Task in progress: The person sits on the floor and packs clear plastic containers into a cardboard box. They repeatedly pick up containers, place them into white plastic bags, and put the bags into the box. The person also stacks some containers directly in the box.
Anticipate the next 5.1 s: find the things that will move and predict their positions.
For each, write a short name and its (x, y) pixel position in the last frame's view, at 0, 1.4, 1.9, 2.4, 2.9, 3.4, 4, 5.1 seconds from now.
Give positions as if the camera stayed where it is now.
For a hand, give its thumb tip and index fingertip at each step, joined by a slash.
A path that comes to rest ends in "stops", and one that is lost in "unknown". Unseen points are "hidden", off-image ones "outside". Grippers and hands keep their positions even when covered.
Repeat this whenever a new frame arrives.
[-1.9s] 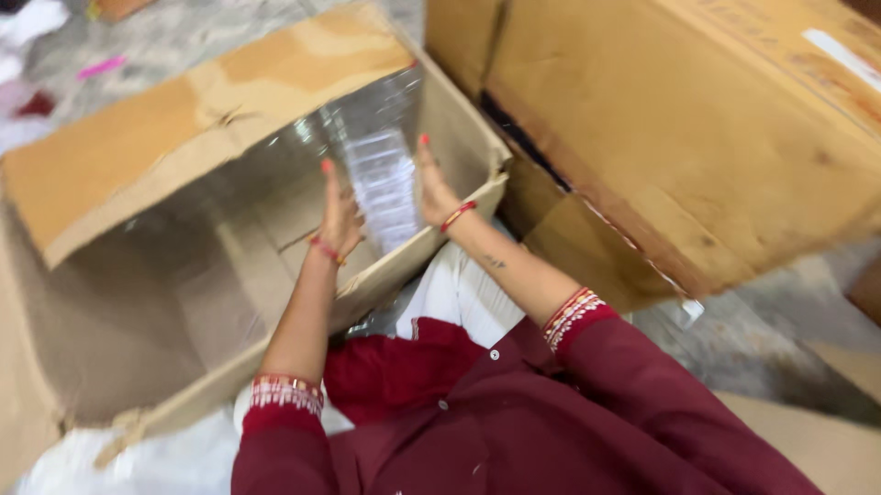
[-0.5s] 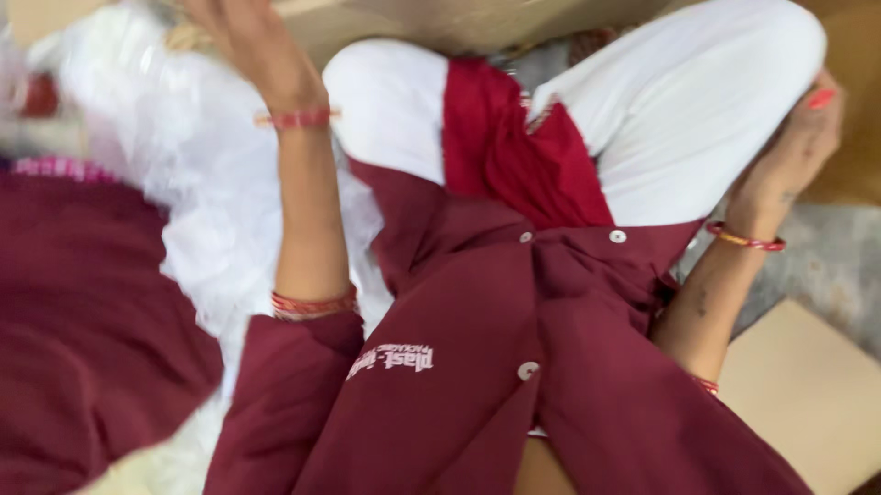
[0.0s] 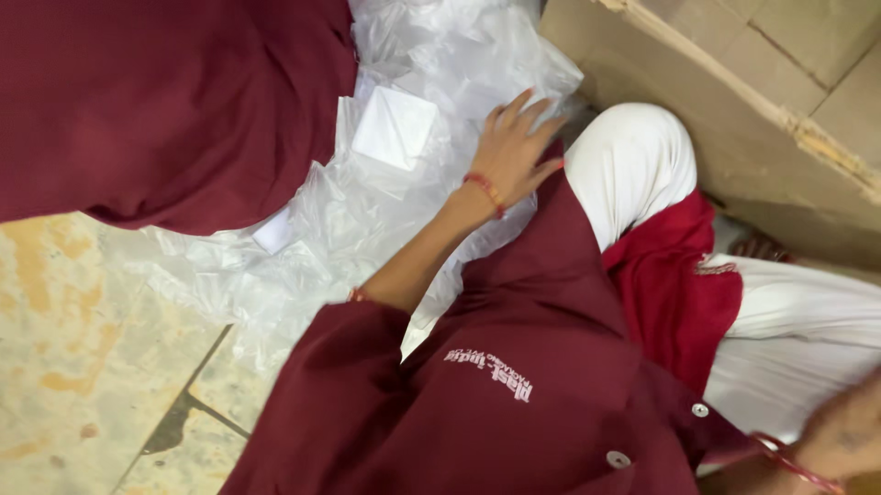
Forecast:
packet of white milk bags: hidden hidden hidden hidden outside outside outside (495, 25)
left hand: (562, 157)/(565, 118) (506, 43)/(496, 35) (479, 16)/outside unknown
right hand: (852, 373)/outside (784, 233)/(800, 216) (815, 237)/(825, 228) (808, 219)/(813, 218) (783, 208)/(788, 189) (774, 195)/(776, 172) (766, 193)/(764, 174) (679, 191)/(683, 162)

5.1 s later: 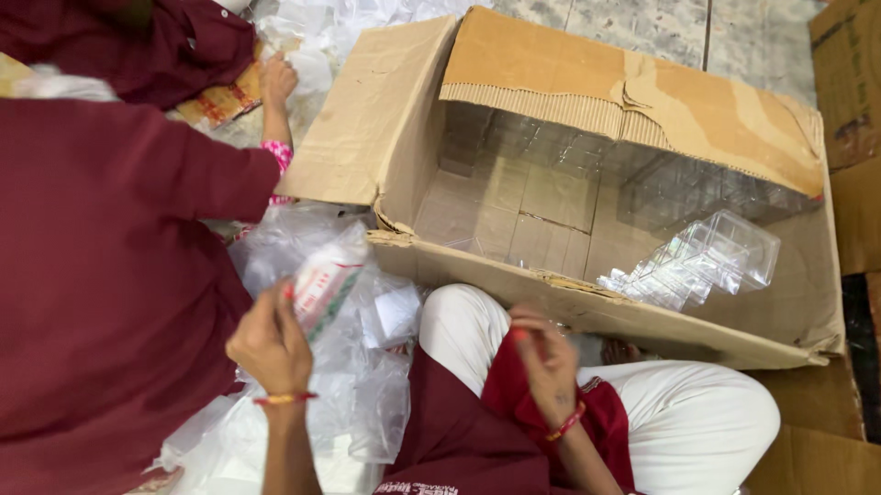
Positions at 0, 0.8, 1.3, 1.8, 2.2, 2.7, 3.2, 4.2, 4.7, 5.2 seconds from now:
packet of white milk bags: (328, 282) (492, 281) (509, 262) (490, 221) (485, 234) (509, 217) (530, 224) (504, 281) (510, 285) (521, 288)
left hand: (290, 291)/(294, 285) (507, 314)/(523, 291) (518, 345)/(525, 329) (486, 217)/(483, 183) (484, 253)/(454, 241) (511, 215)/(493, 195) (566, 223)/(558, 200) (514, 291)/(507, 285) (507, 306)/(506, 301) (527, 309)/(531, 298)
right hand: (516, 337)/(509, 316) (522, 307)/(499, 291) (543, 333)/(523, 334) (536, 361)/(529, 355) (538, 370)/(531, 365) (539, 355)/(532, 346) (542, 277)/(535, 250) (524, 314)/(508, 329) (529, 319)/(508, 336) (530, 318)/(514, 340)

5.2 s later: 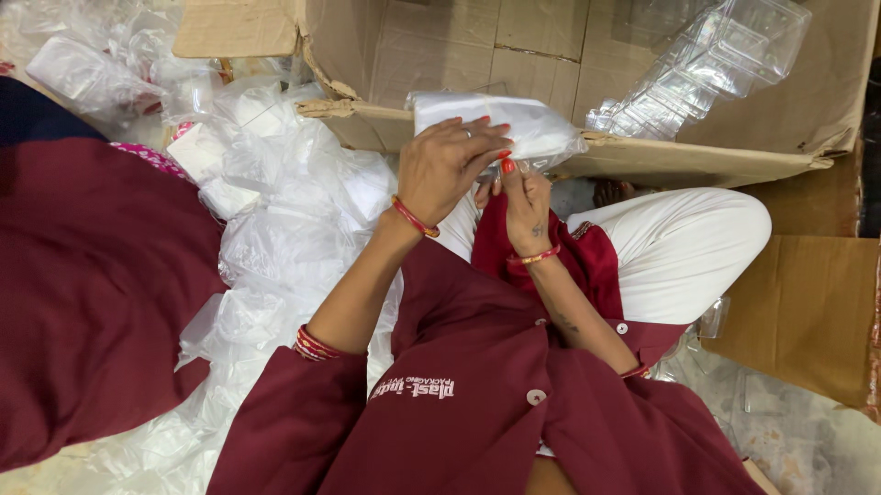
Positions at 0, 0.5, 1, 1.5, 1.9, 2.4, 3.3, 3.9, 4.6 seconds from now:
packet of white milk bags: (496, 131) (499, 133) (508, 133) (505, 131) (506, 137) (506, 137) (404, 244) (361, 243) (351, 265)
bunch of white plastic bags: hidden hidden hidden hidden hidden hidden (531, 401) (471, 473) (608, 170)
left hand: (501, 151)/(504, 138) (487, 132)/(493, 126) (483, 143)/(477, 123) (515, 138)/(514, 115) (519, 144)/(508, 135) (515, 148)/(513, 143) (522, 380)/(541, 377) (157, 387)/(141, 374) (495, 63)/(505, 42)
right hand: (510, 164)/(496, 192) (507, 164)/(496, 186) (516, 166)/(506, 189) (511, 175)/(503, 195) (505, 185)/(488, 194) (508, 183)/(497, 197) (438, 221)/(437, 203) (378, 214)/(394, 183) (636, 245)/(705, 118)

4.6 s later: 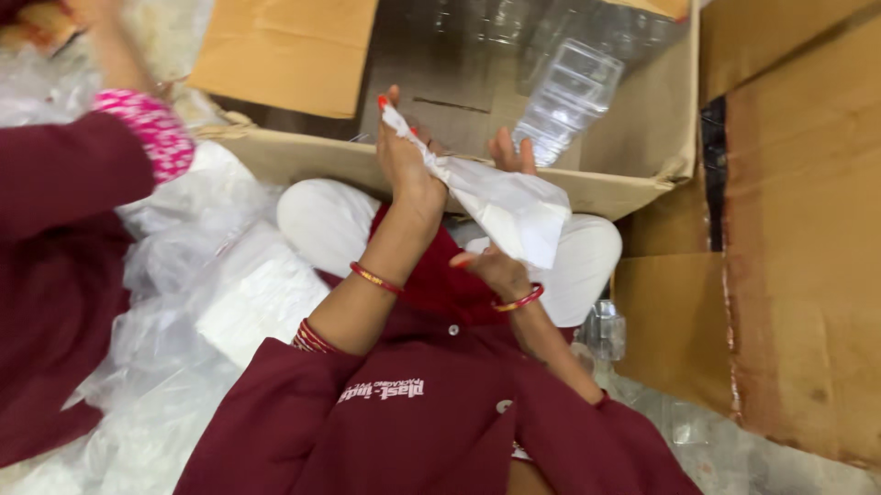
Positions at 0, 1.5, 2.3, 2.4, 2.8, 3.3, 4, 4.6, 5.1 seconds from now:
bunch of white plastic bags: (496, 199) (495, 195) (533, 180) (533, 180) (519, 189) (522, 203) (514, 200) (507, 246) (522, 118)
thin translucent plastic bag: hidden hidden hidden hidden hidden hidden hidden (511, 216) (586, 90)
left hand: (382, 108)/(393, 92) (501, 196)/(513, 179) (519, 185)/(518, 157) (523, 185)/(519, 160) (535, 171)/(529, 153) (532, 169)/(534, 160) (526, 169)/(523, 173) (511, 161)/(523, 173) (557, 47)/(555, 49)
right hand: (467, 249)/(522, 143) (499, 189)/(510, 187) (585, 157)/(572, 191) (590, 170)/(575, 206) (542, 173)/(558, 161) (556, 182)/(557, 187) (555, 182)/(543, 190) (555, 187)/(544, 190) (627, 95)/(654, 58)

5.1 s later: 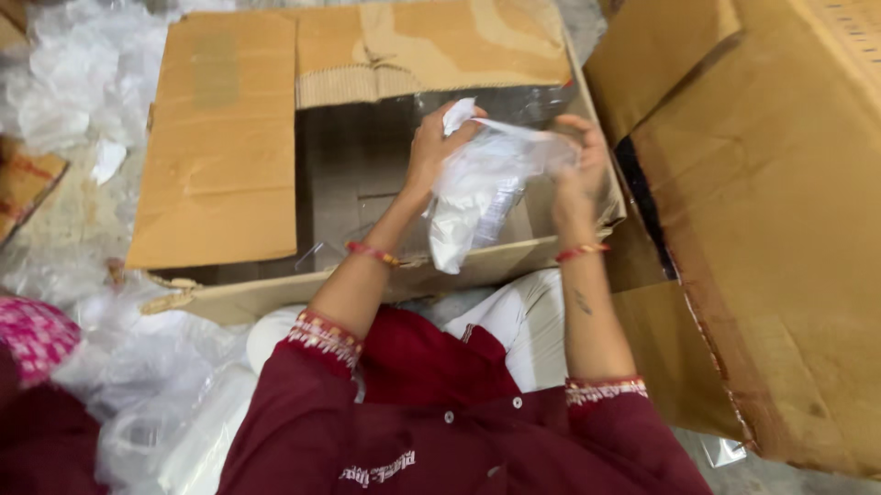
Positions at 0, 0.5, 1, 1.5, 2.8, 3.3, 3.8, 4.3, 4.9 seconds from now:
bunch of white plastic bags: (461, 199) (471, 273) (197, 410) (187, 368) (459, 321) (463, 221) (360, 326) outside (435, 322)
thin translucent plastic bag: (509, 165) (442, 266) (250, 454) (265, 447) hidden hidden hidden hidden hidden
thin translucent plastic bag: hidden hidden hidden hidden (505, 297) (492, 207) (384, 321) (234, 446) hidden
left hand: (472, 134)/(472, 133) (436, 223)/(458, 219) (217, 387)/(232, 369) (216, 361)/(172, 339) (450, 238)/(463, 241) (467, 150)/(467, 156) (346, 278)/(351, 272) (123, 396)/(105, 422) (440, 276)/(437, 268)
right hand: (548, 158)/(560, 123) (528, 215)/(517, 216) (345, 377)/(333, 374) (374, 359)/(365, 349) (569, 232)/(559, 221) (526, 166)/(518, 155) (440, 262)/(445, 234) (297, 413)/(282, 412) (454, 288)/(457, 272)

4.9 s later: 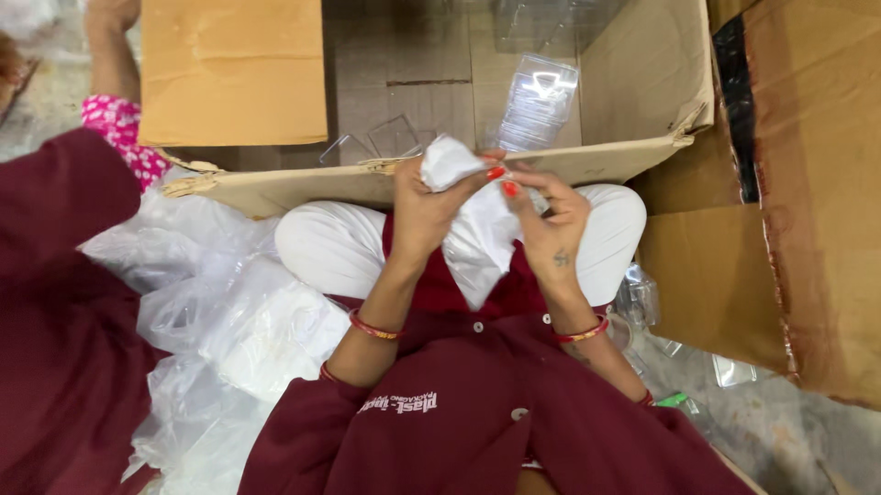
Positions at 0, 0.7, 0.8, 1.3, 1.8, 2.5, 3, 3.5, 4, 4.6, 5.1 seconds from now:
bunch of white plastic bags: (475, 227) (475, 193) (508, 195) (544, 237) (519, 234) (522, 236) (509, 261) (511, 108) (481, 141) (286, 262) (212, 227)
thin translucent plastic bag: hidden (775, 197) (747, 163) (653, 263) (629, 220) (564, 229) (563, 217) (538, 101) (531, 121) (313, 267) (295, 319)
left hand: (487, 176)/(484, 166) (486, 71)/(499, 91) (532, 85)/(549, 105) (616, 222)/(588, 107) (542, 174)/(532, 166) (538, 160)/(538, 149) (527, 134)/(545, 148) (528, 71)/(522, 71) (501, 60)/(507, 65) (254, 219)/(274, 210) (224, 196)/(193, 178)
right hand: (499, 191)/(503, 174) (722, 120)/(710, 108) (701, 112)/(686, 102) (578, 141)/(597, 150) (600, 150)/(607, 158) (611, 162)/(596, 170) (646, 148)/(619, 130) (569, 73)/(567, 55) (598, 91)/(603, 77) (404, 199)/(391, 196) (455, 229)/(442, 217)

